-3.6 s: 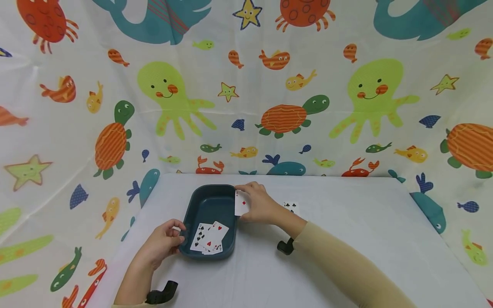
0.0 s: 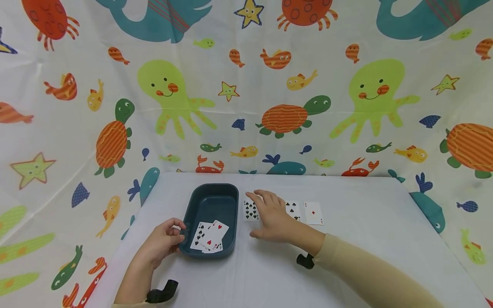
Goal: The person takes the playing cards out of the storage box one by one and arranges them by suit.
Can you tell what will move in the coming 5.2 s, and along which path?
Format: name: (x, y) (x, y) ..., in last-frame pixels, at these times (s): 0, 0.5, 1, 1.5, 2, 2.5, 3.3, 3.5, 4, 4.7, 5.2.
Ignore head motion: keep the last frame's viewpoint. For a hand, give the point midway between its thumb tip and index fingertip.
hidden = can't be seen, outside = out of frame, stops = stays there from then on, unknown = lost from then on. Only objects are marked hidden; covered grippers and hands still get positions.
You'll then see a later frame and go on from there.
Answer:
two of hearts card: (214, 234) (214, 234) (214, 234) hidden hidden hidden (205, 236) (205, 235) (203, 227) (217, 223) (235, 224)
right hand: (243, 214) (222, 216) (202, 220) (195, 226) (197, 230) (200, 234) (195, 232) (193, 232) (191, 226) (204, 221) (223, 223)

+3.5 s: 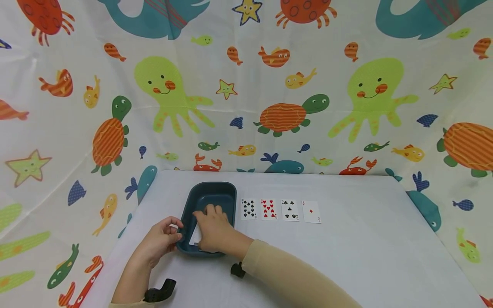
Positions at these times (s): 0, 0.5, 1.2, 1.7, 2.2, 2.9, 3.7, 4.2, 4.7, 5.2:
two of hearts card: (203, 234) (201, 226) (214, 222) (233, 222) (254, 222) (271, 236) stops
right hand: (191, 230) (188, 224) (201, 219) (221, 222) (242, 221) (262, 237) (260, 238) (249, 230) (223, 225) (201, 225)

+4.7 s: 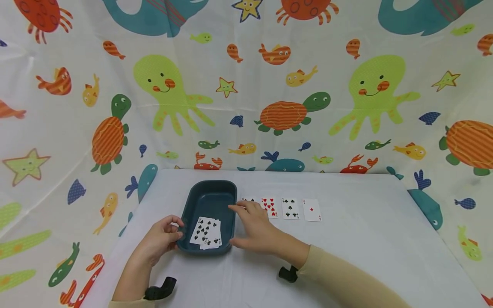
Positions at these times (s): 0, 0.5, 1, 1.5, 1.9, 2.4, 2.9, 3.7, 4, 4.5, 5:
nine of spades card: (202, 231) (202, 231) (202, 231) (202, 231) (202, 231) (198, 234) (196, 232) (194, 224) (194, 222) (203, 219) (210, 217)
right hand: (224, 224) (201, 224) (186, 228) (187, 230) (189, 235) (190, 235) (187, 232) (185, 223) (185, 221) (193, 217) (202, 217)

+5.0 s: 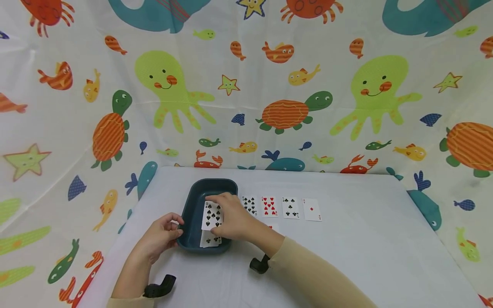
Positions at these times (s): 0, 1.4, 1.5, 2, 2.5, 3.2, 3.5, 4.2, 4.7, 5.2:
nine of spades card: (212, 216) (253, 229) (253, 231) (249, 234) (248, 234) (252, 228) stops
right hand: (202, 215) (245, 229) (245, 232) (240, 236) (240, 235) (233, 220) (221, 218) (198, 222) (197, 230) (199, 232)

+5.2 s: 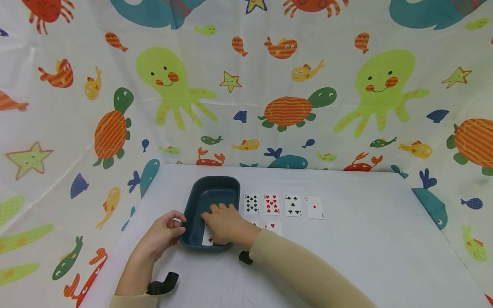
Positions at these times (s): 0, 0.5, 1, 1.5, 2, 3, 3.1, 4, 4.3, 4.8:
four of clubs card: (209, 234) (208, 227) (207, 219) (216, 220) (235, 217) (275, 221) (278, 222) (301, 237) stops
right hand: (201, 230) (198, 225) (197, 218) (206, 216) (224, 214) (267, 219) (270, 221) (291, 235) (293, 237) (289, 235)

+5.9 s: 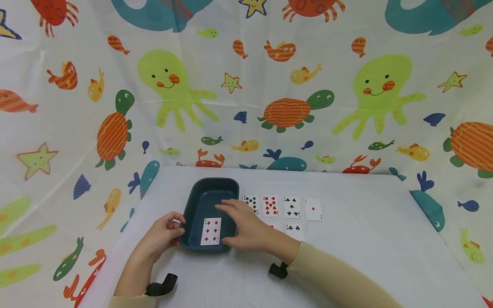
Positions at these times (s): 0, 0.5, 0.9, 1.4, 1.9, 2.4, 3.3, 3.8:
right hand: (213, 225) (196, 228) (194, 230) (197, 230) stops

